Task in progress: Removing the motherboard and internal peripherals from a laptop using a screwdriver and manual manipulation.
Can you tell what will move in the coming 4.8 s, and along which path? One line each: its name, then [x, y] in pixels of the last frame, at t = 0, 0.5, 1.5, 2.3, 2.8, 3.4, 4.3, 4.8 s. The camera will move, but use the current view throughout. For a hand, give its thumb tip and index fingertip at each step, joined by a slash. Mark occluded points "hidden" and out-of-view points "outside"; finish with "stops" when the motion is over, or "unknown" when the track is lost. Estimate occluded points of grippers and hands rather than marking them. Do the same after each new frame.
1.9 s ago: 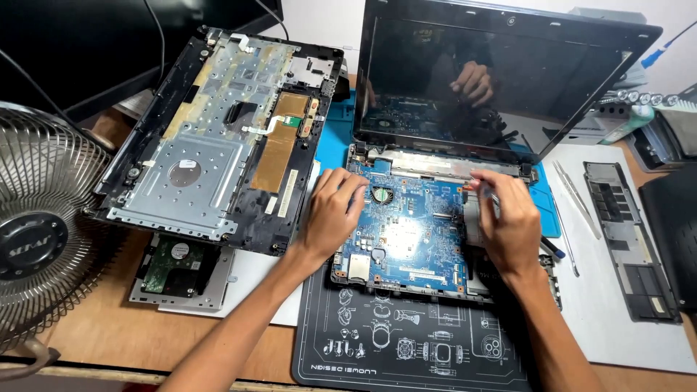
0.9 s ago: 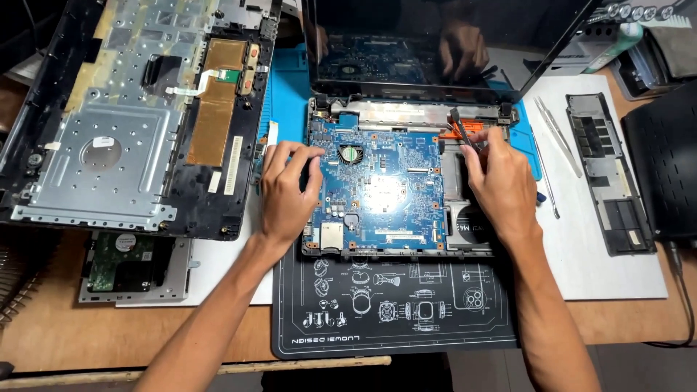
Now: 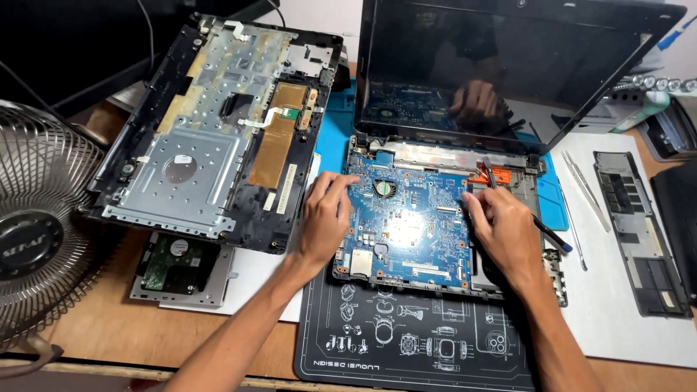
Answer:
blue laptop motherboard: [405, 226] [408, 226] [412, 224] [424, 231] [433, 250] [434, 263] stops
left hand: [342, 190]/[360, 186] [341, 192]/[359, 186] [342, 192]/[360, 182] [348, 182]/[351, 174] [349, 184]/[352, 181] [371, 158]/[381, 151] [364, 146]/[379, 127] [369, 158]/[376, 148]
right hand: [466, 201]/[472, 211] [470, 194]/[473, 203] [472, 205]/[471, 187] [483, 196]/[474, 183] [473, 201]/[465, 190] [469, 205]/[458, 192] stops

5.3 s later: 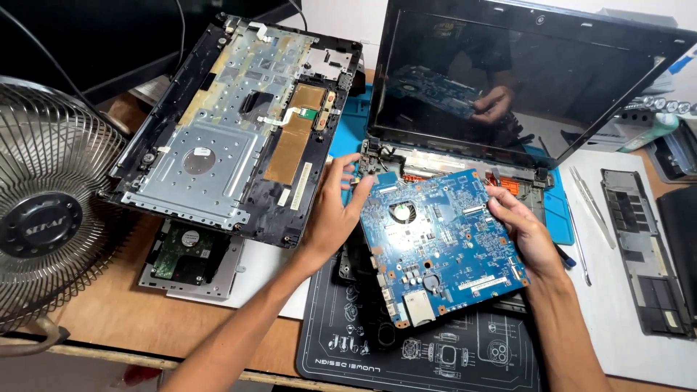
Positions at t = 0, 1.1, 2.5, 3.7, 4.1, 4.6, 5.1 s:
blue laptop motherboard: [441, 246] [423, 215] [419, 216] [418, 215] [418, 216] [417, 216] [416, 210]
black screwdriver with blue cap: [561, 253] [561, 253] [561, 253] [561, 253] [561, 253] [565, 244] [573, 240]
flat black pry tool: [497, 179] [497, 179] [503, 204] [512, 195] [505, 190] [500, 196] [500, 198]
left hand: [370, 179]/[359, 157] [377, 198]/[382, 179] [378, 199]/[382, 179] [378, 198]/[382, 178] [379, 199]/[382, 179] [379, 198]/[380, 177] [374, 194]/[372, 174]
right hand: [490, 200]/[475, 189] [494, 205]/[487, 185] [513, 205]/[517, 202] [524, 199]/[522, 191] [492, 206]/[515, 213] [497, 206]/[507, 209] [489, 210]/[500, 210]

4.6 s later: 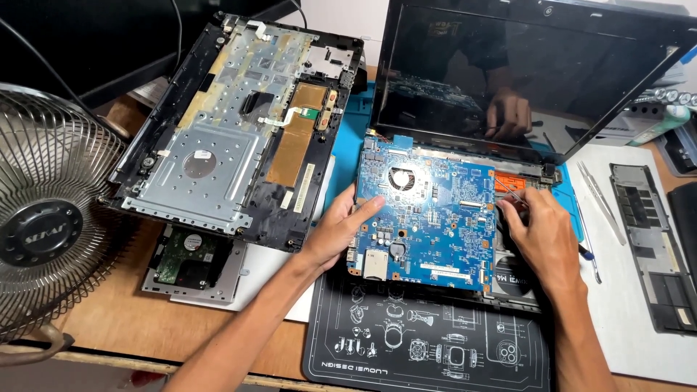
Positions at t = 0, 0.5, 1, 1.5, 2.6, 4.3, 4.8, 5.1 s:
black screwdriver with blue cap: [582, 249] [586, 246] [576, 242] [543, 212] [386, 206] [409, 230] [432, 234] [439, 239]
flat black pry tool: [507, 196] [505, 198] [502, 194] [518, 183] [383, 220] [393, 230] [394, 240] [396, 244]
right hand: [503, 204]/[514, 207] [495, 209]/[507, 208] [497, 210]/[503, 209] [519, 191]/[523, 188] [408, 216]/[395, 202] [512, 71]/outside unknown

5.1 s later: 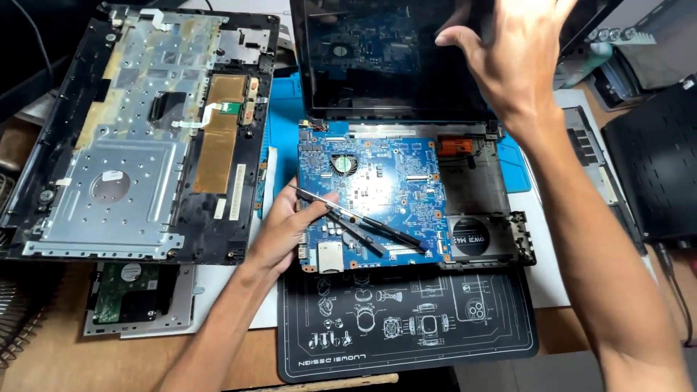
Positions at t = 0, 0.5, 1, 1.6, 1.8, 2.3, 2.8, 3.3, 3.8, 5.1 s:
blue laptop motherboard: [370, 201] [370, 201] [371, 200] [367, 200] [368, 200] [374, 204] [374, 206] [375, 205] [376, 205] [378, 219]
black screwdriver with blue cap: [368, 223] [369, 223] [367, 221] [363, 222] [363, 222] [369, 227] [366, 229] [364, 228] [367, 229] [369, 244]
flat black pry tool: [348, 229] [349, 228] [349, 229] [346, 228] [346, 229] [350, 234] [349, 236] [347, 236] [349, 235] [351, 248]
silver metal tweezers: [539, 144] [539, 144] [539, 144] [539, 144] [545, 135] [549, 174] [553, 166] [521, 117] [511, 124] [518, 142]
thin metal spudger: [536, 186] [536, 186] [536, 186] [536, 186] [536, 186] [534, 174] [543, 168] [514, 119] [506, 126] [522, 149]
long black laptop access cover: [588, 163] [588, 163] [588, 163] [588, 163] [588, 163] [588, 163] [588, 163] [588, 163] [588, 163] outside
left hand: [334, 197]/[328, 171] [333, 198]/[327, 171] [334, 198]/[323, 168] [327, 198]/[319, 173] [324, 197]/[319, 174] [336, 201]/[331, 172] [335, 202]/[329, 174] [331, 198]/[328, 178] [330, 199]/[327, 182] [340, 212]/[332, 192]

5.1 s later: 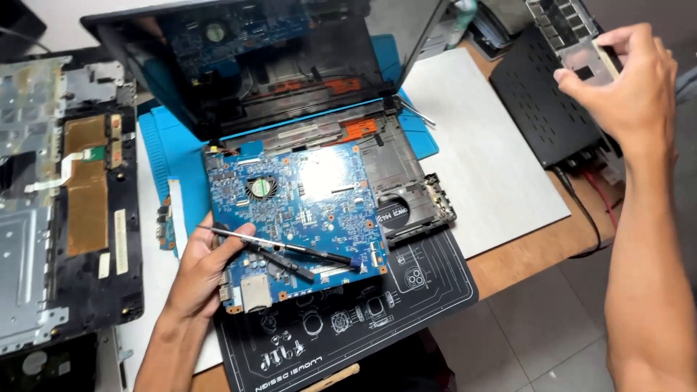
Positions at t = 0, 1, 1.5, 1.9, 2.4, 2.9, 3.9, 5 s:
blue laptop motherboard: [294, 222] [294, 221] [291, 215] [293, 217] [294, 217] [296, 217] [312, 233] [305, 230]
flat black pry tool: [274, 259] [275, 260] [274, 253] [274, 255] [274, 256] [273, 255] [286, 269] [281, 265]
silver metal tweezers: [414, 110] [402, 90] [401, 99] [407, 91] [493, 50] outside [411, 64] [355, 41]
thin metal spudger: [419, 115] [400, 94] [403, 95] [404, 95] [491, 53] outside [408, 71] [346, 45]
long black laptop access cover: [583, 54] [597, 50] hidden hidden hidden hidden hidden hidden
left hand: [250, 227]/[241, 208] [250, 227]/[245, 198] [242, 224]/[236, 194] [243, 224]/[239, 196] [246, 225]/[245, 199] [247, 226]/[245, 199] [265, 234]/[265, 206] [255, 232]/[253, 207]
right hand: [561, 77]/[605, 47] [403, 98]/[403, 88] [408, 106]/[405, 100] [414, 103]/[411, 92] [465, 57]/[488, 85] outside [374, 37]/outside [349, 58]/[375, 32]

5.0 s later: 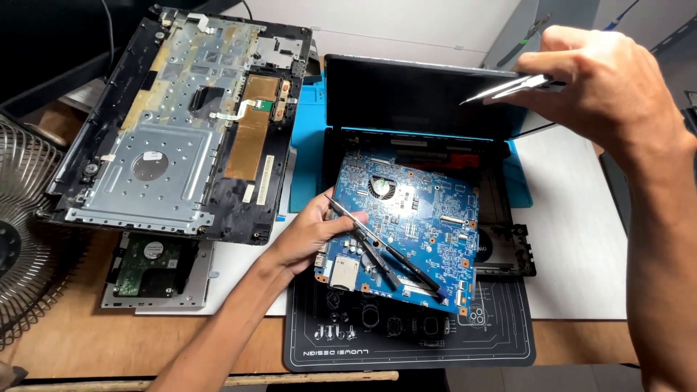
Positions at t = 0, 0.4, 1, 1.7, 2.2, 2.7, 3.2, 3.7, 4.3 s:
blue laptop motherboard: [403, 233] [403, 233] [402, 223] [423, 235] [400, 208] [390, 200] stops
black laptop chassis with screen: [420, 139] [421, 140] [502, 151] [607, 215] [620, 210] [623, 202] stops
black screwdriver with blue cap: [388, 249] [390, 249] [386, 246] [409, 252] [397, 221] [388, 211] [389, 214] [388, 216] [386, 201]
flat black pry tool: [370, 256] [372, 256] [367, 250] [392, 254] [379, 226] [373, 215] stops
silver metal tweezers: [517, 87] [509, 86] [597, 72] outside outside outside [468, 153] [466, 149] [477, 170]
thin metal spudger: [506, 88] [498, 87] [584, 70] outside outside outside [466, 154] [464, 149] [469, 158]
left hand: [362, 218]/[362, 197] [363, 218]/[361, 200] [354, 212]/[357, 184] [385, 222]/[378, 199] [372, 199]/[363, 176] [366, 188]/[355, 169] [376, 192]/[365, 190] [362, 195]/[356, 180] [350, 200]/[342, 180]
right hand: [504, 100]/[539, 85] [502, 89]/[540, 76] [583, 87]/[655, 90] outside outside outside [467, 172]/[472, 169] [470, 166]/[483, 159] [396, 209]/[388, 198]

